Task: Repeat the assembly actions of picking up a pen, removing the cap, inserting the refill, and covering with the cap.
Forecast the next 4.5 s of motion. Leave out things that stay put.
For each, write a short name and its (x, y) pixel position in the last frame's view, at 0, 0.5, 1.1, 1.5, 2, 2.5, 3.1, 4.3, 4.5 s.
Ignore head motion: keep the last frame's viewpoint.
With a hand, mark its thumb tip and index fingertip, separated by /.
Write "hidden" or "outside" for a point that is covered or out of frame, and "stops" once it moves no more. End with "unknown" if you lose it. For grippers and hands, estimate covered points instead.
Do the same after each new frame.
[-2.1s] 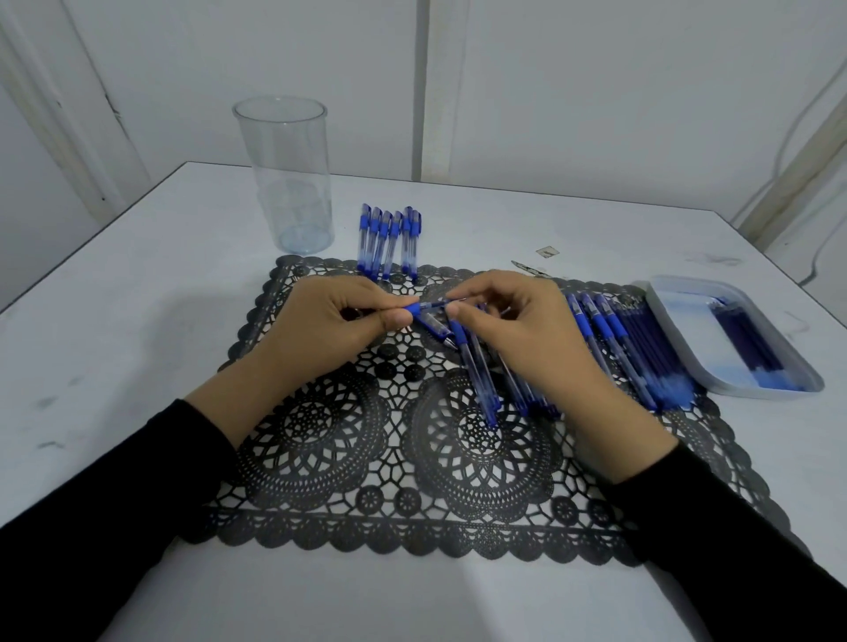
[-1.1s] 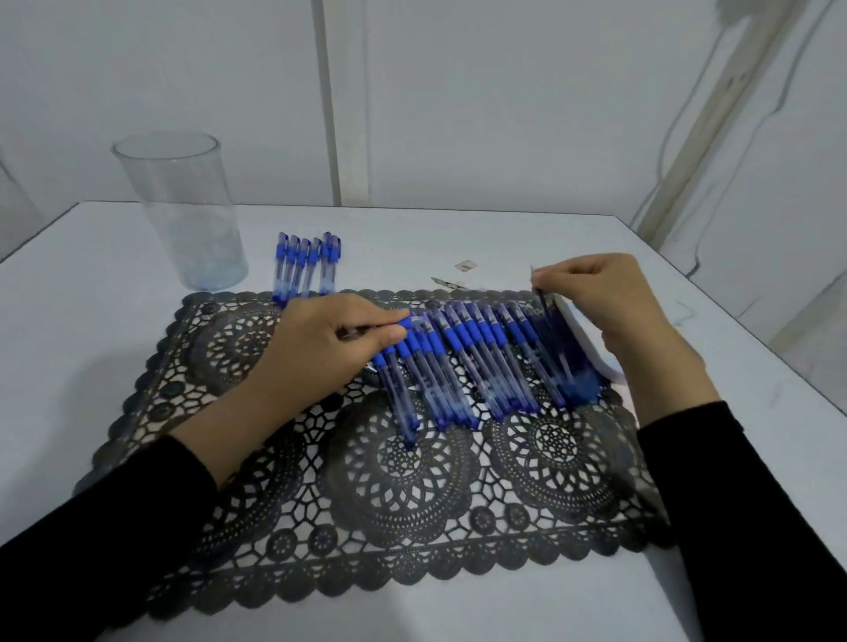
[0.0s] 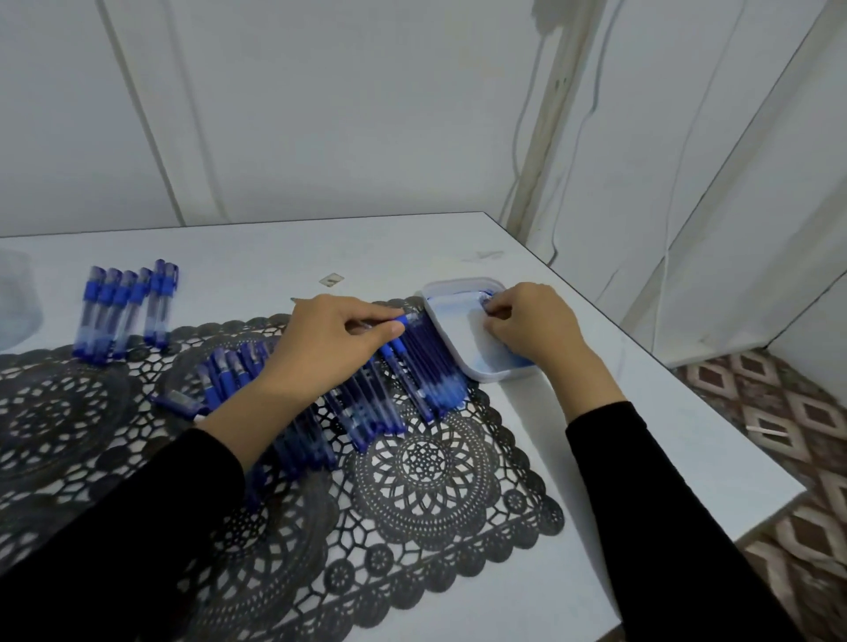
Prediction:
blue gel pen: (386, 323) (390, 325) (381, 323) (343, 313) (213, 350) (201, 355) (205, 358) (196, 364) (173, 371)
blue ink refill: (487, 302) (489, 308) (490, 315) (437, 284) (338, 277) (322, 282) (322, 283) (242, 340) (217, 349)
left hand: (400, 322)/(404, 309) (400, 326)/(406, 312) (396, 323)/(400, 305) (357, 318)/(359, 296) (225, 351)/(235, 319) (214, 353)/(220, 324) (215, 357)/(218, 323) (215, 363)/(213, 331) (192, 369)/(194, 333)
right hand: (494, 315)/(494, 318) (501, 319)/(498, 324) (488, 305)/(477, 296) (437, 273)/(429, 265) (359, 264)/(354, 266) (342, 275)/(337, 269) (338, 273)/(342, 275) (260, 340)/(258, 329) (234, 349)/(227, 342)

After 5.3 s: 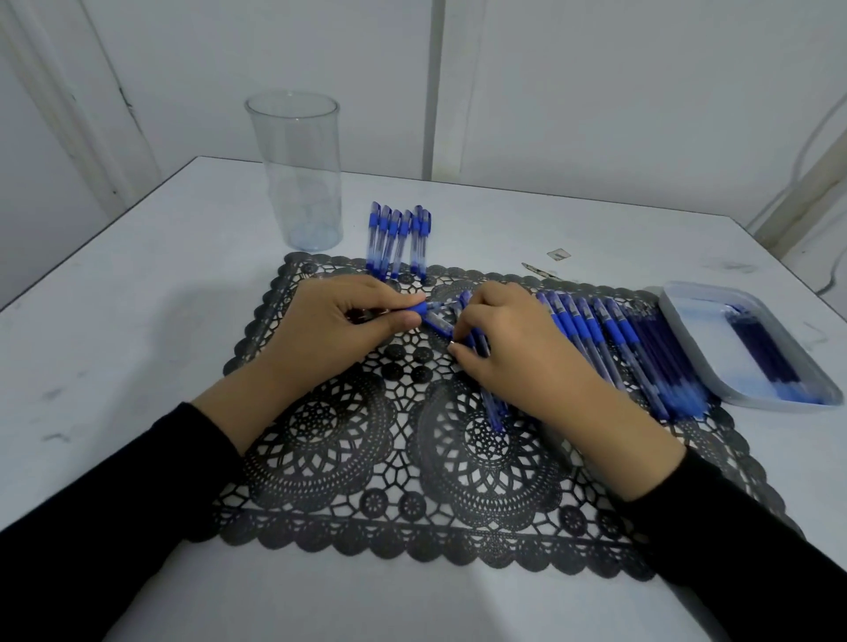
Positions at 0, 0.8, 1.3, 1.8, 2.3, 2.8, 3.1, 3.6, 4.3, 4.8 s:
blue gel pen: (400, 310) (407, 314) (415, 323) (414, 318) (414, 319) (413, 316) (412, 317) (381, 295) (398, 308) (405, 303)
clear and blue pen cap: (438, 326) (438, 326) (438, 326) (438, 326) (438, 326) (438, 326) (438, 326) (442, 327) (452, 292) (449, 290)
small metal pen tip cone: (453, 344) (475, 304) (455, 319) (453, 315) (455, 314) (453, 311) (453, 312) (417, 283) (436, 300) hidden
left hand: (414, 315)/(419, 286) (420, 319)/(423, 287) (433, 327)/(435, 293) (431, 323)/(431, 286) (431, 324)/(431, 288) (428, 321)/(428, 289) (426, 323)/(428, 289) (388, 301)/(393, 270) (401, 314)/(406, 282) (408, 310)/(406, 279)
right hand: (447, 340)/(455, 334) (480, 308)/(477, 299) (458, 307)/(456, 318) (460, 308)/(454, 315) (459, 315)/(450, 305) (454, 310)/(450, 301) (452, 316)/(448, 301) (434, 323)/(430, 306) (469, 282)/(458, 285) (462, 297)/(458, 274)

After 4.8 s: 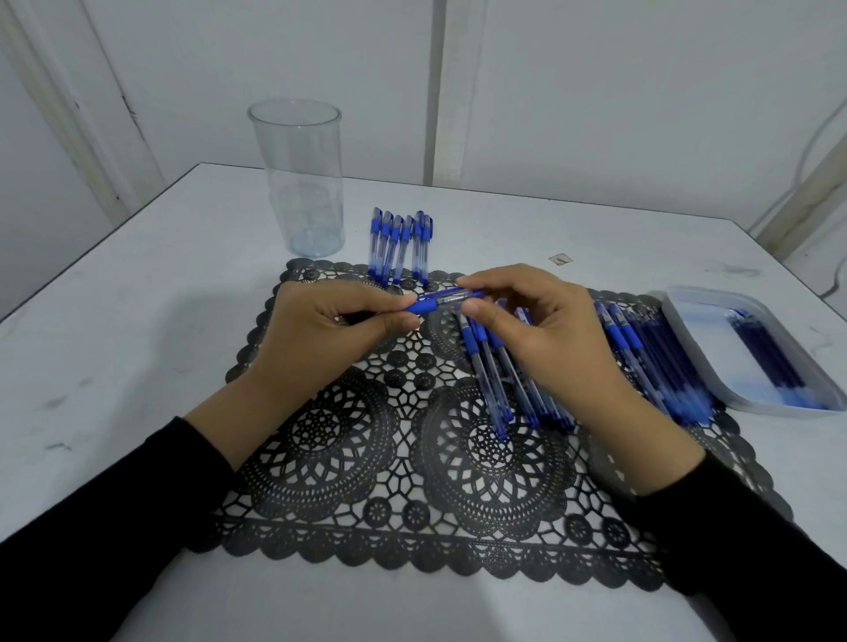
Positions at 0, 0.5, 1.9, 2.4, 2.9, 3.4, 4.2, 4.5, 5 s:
blue gel pen: (408, 310) (416, 314) (465, 366) (468, 373) stops
blue gel pen: (426, 249) (426, 249) (426, 249) (426, 249) (430, 243) (430, 262) (449, 228) (441, 225) (396, 301)
clear and blue pen cap: (451, 297) (453, 305) (445, 318) (449, 312) stops
clear and blue pen cap: (427, 226) (427, 226) (427, 226) (427, 226) (436, 220) (436, 210) (438, 190) (435, 169) (445, 289)
left hand: (411, 317)/(409, 286) (416, 318)/(411, 284) (384, 314)/(375, 270) (401, 260)/(405, 226) (400, 267)/(402, 236) (399, 269)/(401, 239) (405, 239)/(408, 212) (435, 220)/(454, 211) (415, 305)/(431, 276)
right hand: (465, 304)/(461, 281) (468, 308)/(462, 281) (437, 297)/(433, 300) (445, 248)/(440, 247) (429, 245)/(426, 247) (432, 247)/(438, 250) (453, 236)/(449, 219) (447, 258)/(444, 229) (461, 308)/(455, 267)

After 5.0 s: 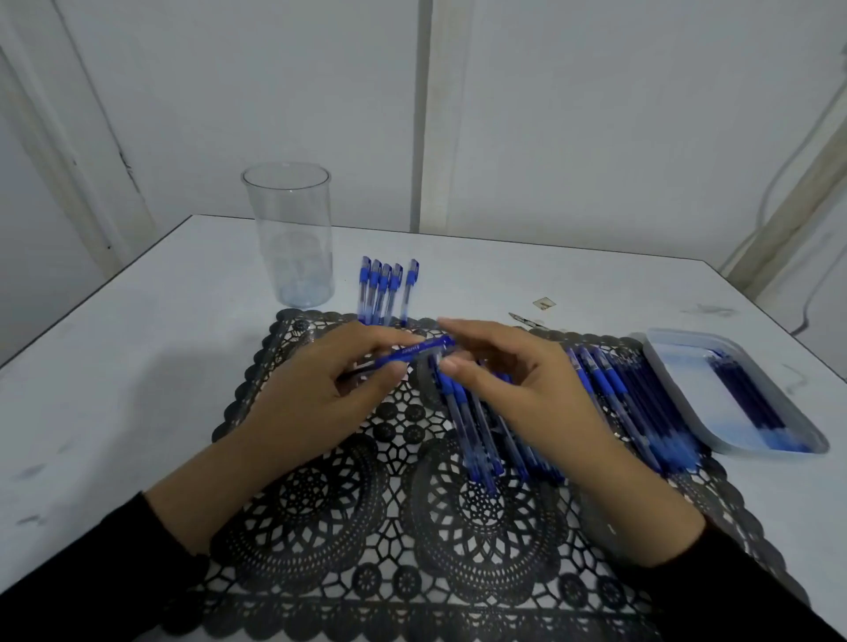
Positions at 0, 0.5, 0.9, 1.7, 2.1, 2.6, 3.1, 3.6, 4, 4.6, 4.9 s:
blue gel pen: (384, 360) (390, 372) (383, 371) (366, 356) (388, 375) (388, 378) (386, 377) (385, 380) (384, 382) (371, 371) (374, 372)
clear and blue pen cap: (431, 345) (439, 364) (462, 348) (419, 383) stops
small metal pen tip cone: hidden hidden (419, 363) (403, 343) (429, 368) (430, 373) (430, 373) (428, 375) (434, 377) (426, 409) (428, 410)
left hand: (403, 360)/(418, 332) (413, 371)/(436, 342) (388, 365)/(422, 334) (380, 355)/(386, 343) (399, 375)/(406, 360) (400, 376)/(407, 361) (397, 377)/(405, 362) (396, 379)/(404, 363) (395, 382)/(405, 365) (379, 369)/(390, 354) (383, 371)/(393, 353)
right hand: (447, 363)/(440, 323) (451, 369)/(443, 355) (476, 350)/(470, 337) (429, 396)/(428, 385) (429, 357)/(430, 370) (427, 370)/(430, 363) (428, 376)/(425, 361) (435, 365)/(429, 354) (431, 380)/(427, 375) (431, 412)/(420, 406) (437, 412)/(425, 404)

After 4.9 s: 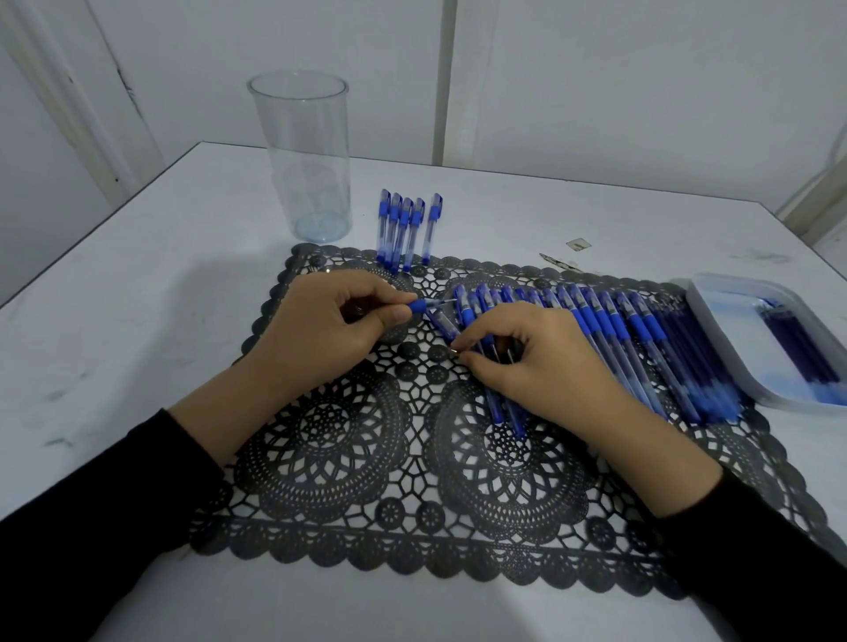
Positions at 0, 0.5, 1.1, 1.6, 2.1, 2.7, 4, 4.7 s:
blue gel pen: (397, 308) (415, 319) (406, 307) (417, 294) (522, 272) (623, 298) (674, 301) (670, 298)
blue ink refill: (439, 302) (463, 315) (477, 296) (521, 264) (683, 271) (703, 370) (717, 359) (717, 359)
blue ink refill: hidden hidden hidden hidden hidden hidden (779, 322) (757, 329)
left hand: (406, 308)/(417, 289) (425, 323)/(433, 299) (416, 312)/(424, 286) (425, 299)/(434, 275) (531, 278)/(543, 261) (635, 299)/(639, 294) (689, 302)/(697, 299) (686, 300)/(692, 295)
right hand: (463, 353)/(450, 344) (458, 327)/(455, 306) (495, 305)/(501, 288) (579, 257)/(577, 242) (728, 230)/(723, 211) (684, 304)/(670, 303) (797, 338)/(784, 344) (781, 336)/(757, 329)

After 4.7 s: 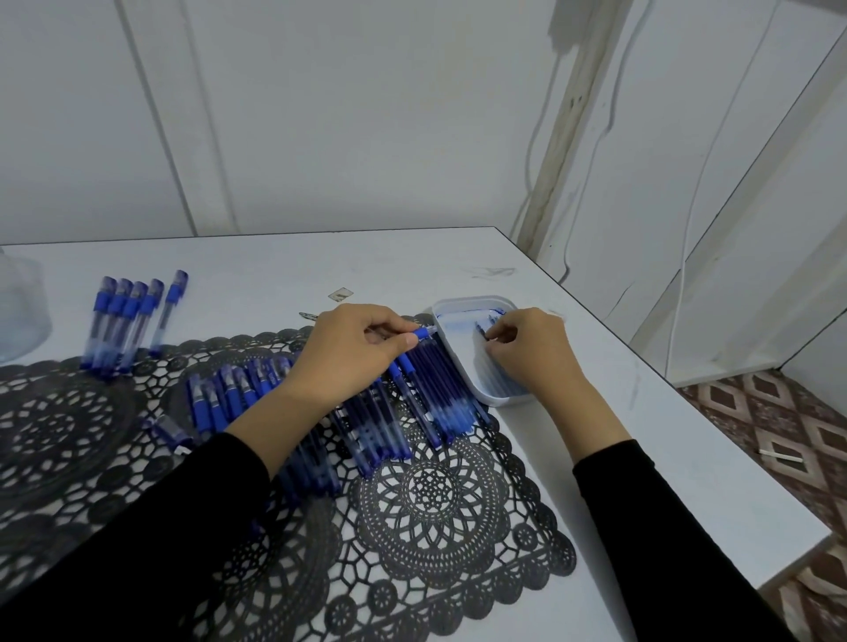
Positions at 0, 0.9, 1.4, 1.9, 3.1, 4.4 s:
blue gel pen: (402, 335) (143, 393) (121, 412) (121, 417) (121, 414) (71, 447)
blue ink refill: (487, 339) (293, 297) (264, 311) (262, 317) (194, 367) (130, 418)
left hand: (413, 333)/(419, 327) (148, 398)/(158, 366) (130, 412)/(134, 382) (133, 418)/(134, 385) (134, 413)/(135, 383) (86, 446)/(88, 413)
right hand: (502, 340)/(488, 338) (308, 288)/(307, 281) (289, 298)/(288, 293) (286, 306)/(285, 302) (220, 362)/(218, 353) (178, 450)/(191, 443)

